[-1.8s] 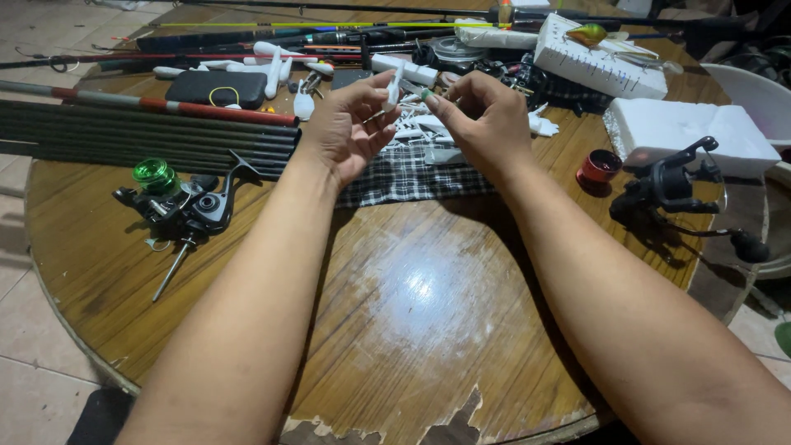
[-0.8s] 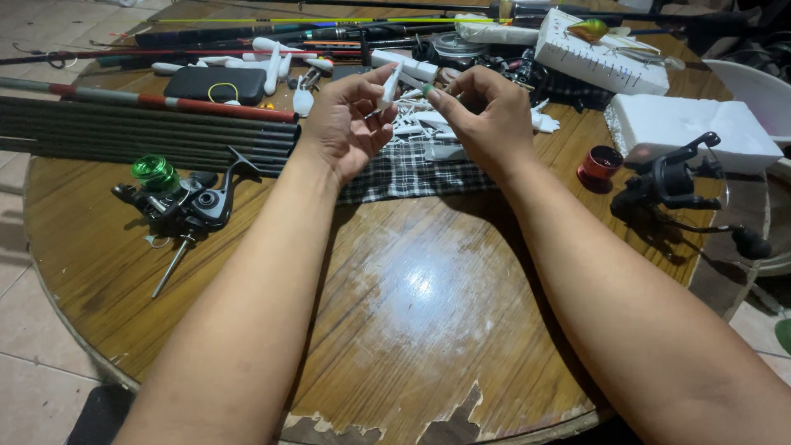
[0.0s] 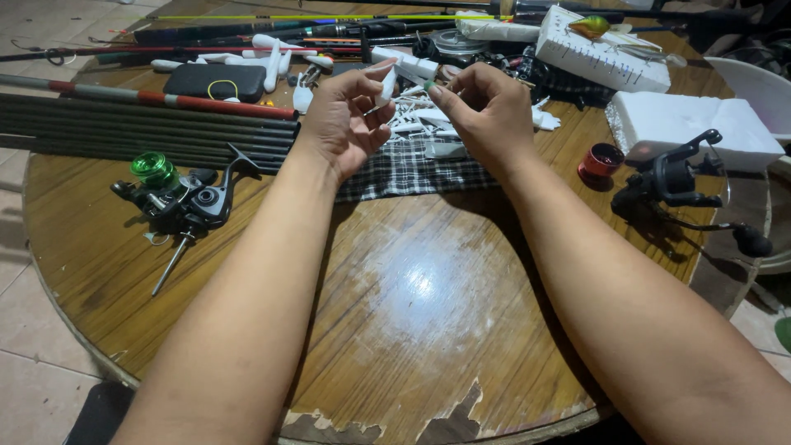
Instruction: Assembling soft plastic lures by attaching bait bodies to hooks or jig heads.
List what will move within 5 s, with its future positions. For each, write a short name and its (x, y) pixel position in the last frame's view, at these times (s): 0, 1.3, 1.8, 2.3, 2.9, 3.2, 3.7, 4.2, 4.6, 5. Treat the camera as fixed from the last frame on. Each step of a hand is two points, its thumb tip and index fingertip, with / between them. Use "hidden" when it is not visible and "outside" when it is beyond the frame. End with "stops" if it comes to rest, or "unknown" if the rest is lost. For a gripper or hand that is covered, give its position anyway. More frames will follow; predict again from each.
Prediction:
white tapered lure body: (388, 83) (394, 82) (399, 84) (398, 79) (400, 75) (402, 77) (398, 84) (401, 91) (402, 88) (395, 86)
left hand: (370, 86)/(391, 61) (376, 87)/(394, 68) (379, 91)/(398, 74) (383, 90)/(398, 65) (381, 87)/(400, 64) (382, 89)/(401, 70) (381, 92)/(399, 72) (383, 97)/(405, 72) (380, 94)/(399, 74) (376, 90)/(397, 73)

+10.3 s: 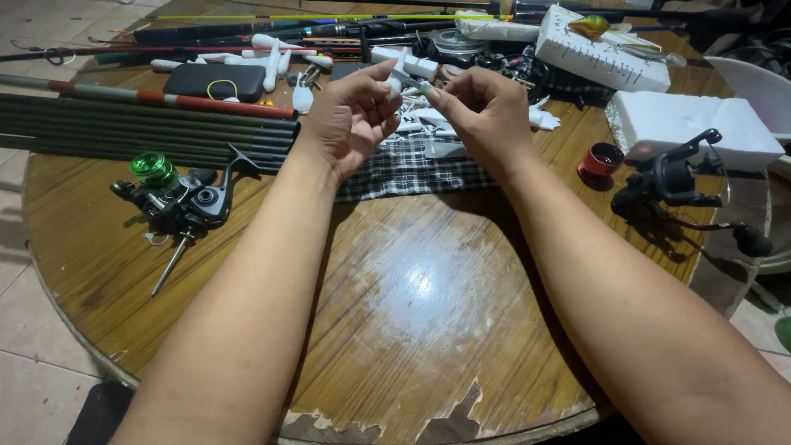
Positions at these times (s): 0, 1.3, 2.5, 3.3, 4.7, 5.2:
white tapered lure body: (397, 75) (396, 80) (396, 81) (428, 94) (421, 92) (416, 94)
green-handled craft knife: (425, 88) (426, 89) (452, 76) (468, 67) (462, 71) (450, 78)
left hand: (378, 87)/(400, 62) (377, 91)/(398, 69) (382, 98)/(402, 67) (374, 62)/(393, 106) (394, 83)/(402, 80) (405, 97)/(407, 93)
right hand: (432, 95)/(445, 106) (434, 94)/(445, 105) (459, 71)/(456, 99) (448, 79)/(449, 89) (446, 83)/(444, 88) (436, 91)/(436, 93)

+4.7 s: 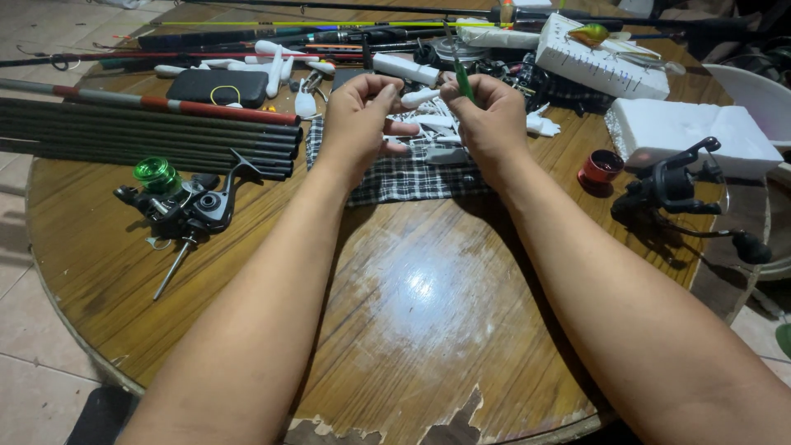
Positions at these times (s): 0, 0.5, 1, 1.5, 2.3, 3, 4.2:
white tapered lure body: (420, 96) (415, 98) (419, 94) (411, 82) (400, 79) (404, 87) (385, 75)
green-handled craft knife: (461, 75) (448, 82) (462, 70) (453, 76) (442, 72) (429, 91) (420, 95)
left hand: (394, 87)/(401, 84) (405, 101)/(406, 97) (390, 102)/(376, 76) (399, 87)/(398, 71) (399, 87)/(398, 67) (391, 84)/(401, 87) (382, 76)/(388, 77)
right hand: (445, 87)/(443, 92) (434, 95)/(435, 97) (445, 83)/(440, 92) (435, 89)/(432, 94) (441, 85)/(429, 99) (427, 97)/(415, 78) (418, 106)/(405, 81)

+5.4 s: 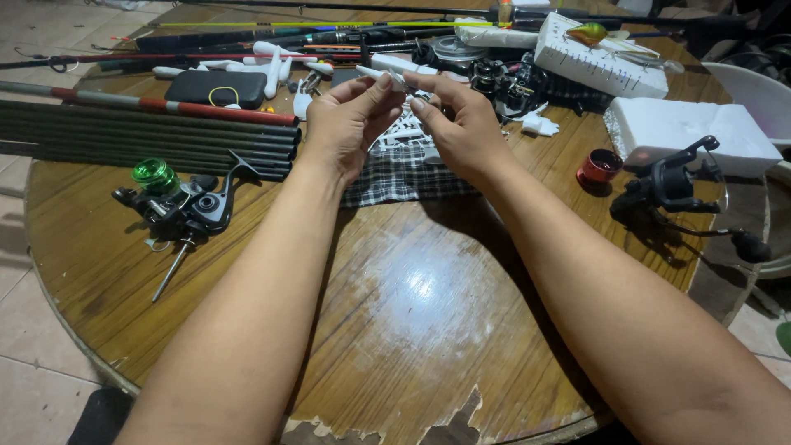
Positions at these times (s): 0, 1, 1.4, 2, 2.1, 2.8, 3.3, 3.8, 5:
left hand: (382, 81)/(386, 83) (387, 85)/(391, 80) (387, 84)/(391, 76) (390, 87)/(394, 75) (391, 86)/(395, 74) (383, 85)/(385, 66) (386, 84)/(388, 65) (384, 82)/(384, 58) (386, 84)/(388, 70)

